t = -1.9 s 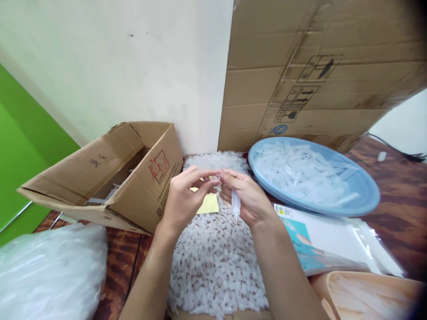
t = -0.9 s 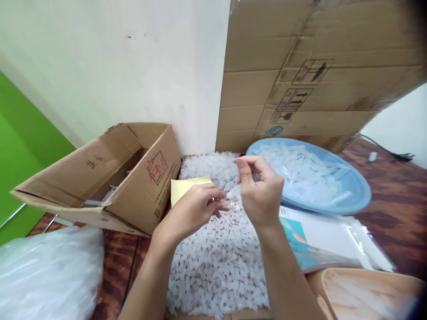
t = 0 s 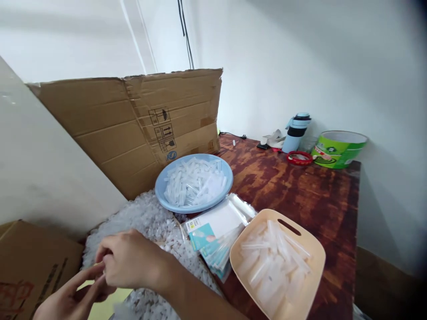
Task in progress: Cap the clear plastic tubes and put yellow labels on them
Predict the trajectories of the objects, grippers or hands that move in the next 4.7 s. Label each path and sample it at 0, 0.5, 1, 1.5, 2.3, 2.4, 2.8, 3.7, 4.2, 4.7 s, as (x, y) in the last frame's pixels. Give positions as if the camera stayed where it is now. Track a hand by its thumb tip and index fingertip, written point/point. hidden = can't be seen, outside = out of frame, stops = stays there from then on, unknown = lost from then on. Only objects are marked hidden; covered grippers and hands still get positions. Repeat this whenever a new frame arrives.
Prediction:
clear plastic tube: hidden hidden (96, 306) (102, 257) (100, 261) (106, 263) (107, 263) (104, 278) (109, 259) (120, 242)
right hand: (99, 279)/(97, 272) (148, 258)/(142, 265) (108, 306)/(112, 302) (98, 260)/(87, 247) (82, 271)/(94, 251) (83, 270)/(103, 249) (86, 265)/(108, 247) (85, 275)/(89, 266) (81, 268)/(106, 246) (92, 242)/(120, 233)

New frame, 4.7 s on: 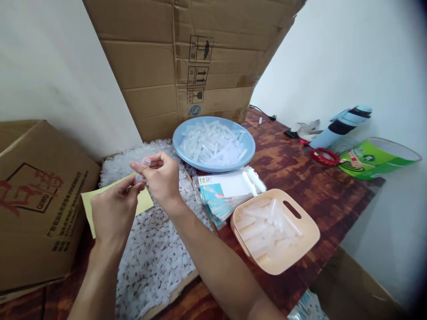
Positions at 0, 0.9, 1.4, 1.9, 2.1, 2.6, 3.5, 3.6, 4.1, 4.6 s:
yellow label sheet: (119, 201) (129, 199) (101, 176) (110, 171) (137, 198) (128, 192) (133, 185) (132, 186) (132, 187) (135, 189)
clear plastic tube: (142, 170) (153, 179) (134, 185) (159, 164) (161, 160) (157, 165) (146, 172) stops
left hand: (139, 182)/(136, 176) (122, 200)/(111, 184) (37, 172)/(101, 181) (79, 181)/(101, 174) (112, 207)/(130, 196) (96, 179)/(113, 177) (111, 177)/(115, 173) (111, 176)/(114, 173) (109, 175)/(114, 177) (107, 177)/(110, 182)
right hand: (122, 158)/(143, 162) (141, 184)/(151, 184) (133, 177)/(118, 184) (144, 161)/(135, 159) (141, 159)/(145, 168) (133, 166)/(140, 173) (119, 176)/(118, 175) (118, 176)/(117, 175) (116, 177)/(113, 174) (117, 178)/(113, 175)

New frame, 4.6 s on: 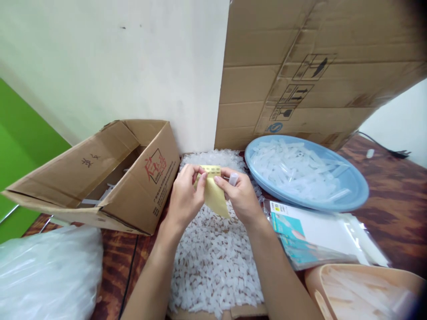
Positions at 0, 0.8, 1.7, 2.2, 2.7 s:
yellow label sheet: (214, 189) (211, 186) (209, 184) (213, 181) (211, 178)
clear plastic tube: (234, 180) (225, 183) (227, 184) (231, 185) (234, 183)
left hand: (204, 173)/(204, 177) (223, 181)/(221, 187) (228, 180)/(225, 184) (237, 183)/(234, 189) (228, 177)/(230, 186)
right hand: (212, 177)/(207, 172) (216, 179)/(211, 184) (222, 184)/(208, 183) (221, 181)/(216, 186) (224, 178)/(219, 183)

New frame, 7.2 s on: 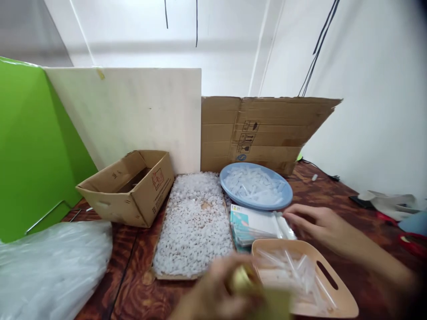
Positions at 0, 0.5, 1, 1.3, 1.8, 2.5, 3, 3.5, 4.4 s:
yellow label sheet: (262, 295) (183, 236) (190, 238) stops
clear plastic tube: hidden hidden (229, 177) (204, 182) (201, 185) (198, 187) (210, 188) (206, 187) (198, 184)
small clear plastic cap: hidden hidden hidden (192, 207) (192, 184) (192, 187) (193, 203) (195, 196) (192, 184)
left hand: (250, 284)/(247, 260) (192, 226)/(192, 219) (199, 213)/(198, 212) (193, 211)/(196, 212) (193, 184)/(193, 185) (196, 185)/(194, 188) (193, 205)/(196, 205) (196, 196)/(194, 197) (192, 185)/(194, 182)
right hand: (293, 215)/(293, 221) (224, 188)/(226, 185) (220, 176)/(226, 177) (201, 179)/(206, 181) (198, 184)/(197, 184) (195, 186)/(197, 188) (211, 189)/(207, 186) (206, 187)/(204, 185) (200, 175)/(199, 181)

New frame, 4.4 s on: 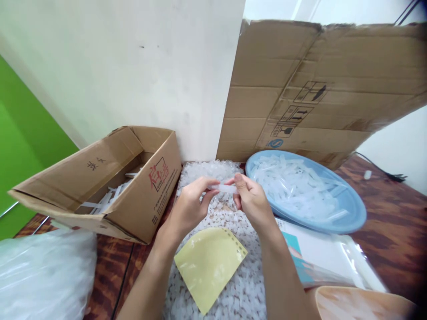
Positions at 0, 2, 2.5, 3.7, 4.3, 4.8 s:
yellow label sheet: (209, 265) (211, 267) (207, 203) (209, 207) (214, 207) (213, 214)
left hand: (218, 190)/(221, 185) (228, 242)/(230, 232) (204, 185)/(204, 182) (207, 184)/(209, 187) stops

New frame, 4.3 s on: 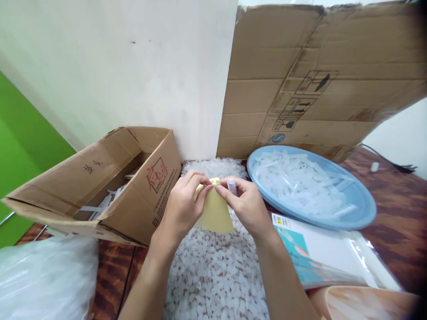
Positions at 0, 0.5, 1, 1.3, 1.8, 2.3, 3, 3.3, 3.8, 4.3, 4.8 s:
yellow label sheet: (214, 208) (214, 215) (212, 208) (212, 211) (212, 212) (213, 213) (215, 211) (218, 210) (220, 208) (233, 228) (229, 222)
clear plastic tube: (232, 187) (230, 186) (223, 190) (221, 192) (220, 193) (221, 192) (231, 191) (234, 187) (234, 189) (237, 188) (241, 187)
left hand: (208, 185)/(210, 186) (207, 186)/(208, 188) (215, 187)/(215, 194) (216, 186)/(215, 192) (215, 187)/(214, 193) (215, 186)/(215, 189) (226, 193)/(234, 184) (230, 193)/(233, 172) (226, 196)/(235, 183) (237, 199)/(241, 185) (230, 191)/(231, 171)
right hand: (215, 185)/(211, 187) (214, 186)/(213, 190) (213, 189)/(208, 191) (215, 191)/(207, 195) (215, 191)/(205, 193) (216, 191)/(206, 194) (220, 195)/(213, 190) (219, 189)/(217, 190) (223, 194)/(220, 194) (225, 196)/(227, 196) (217, 187)/(222, 189)

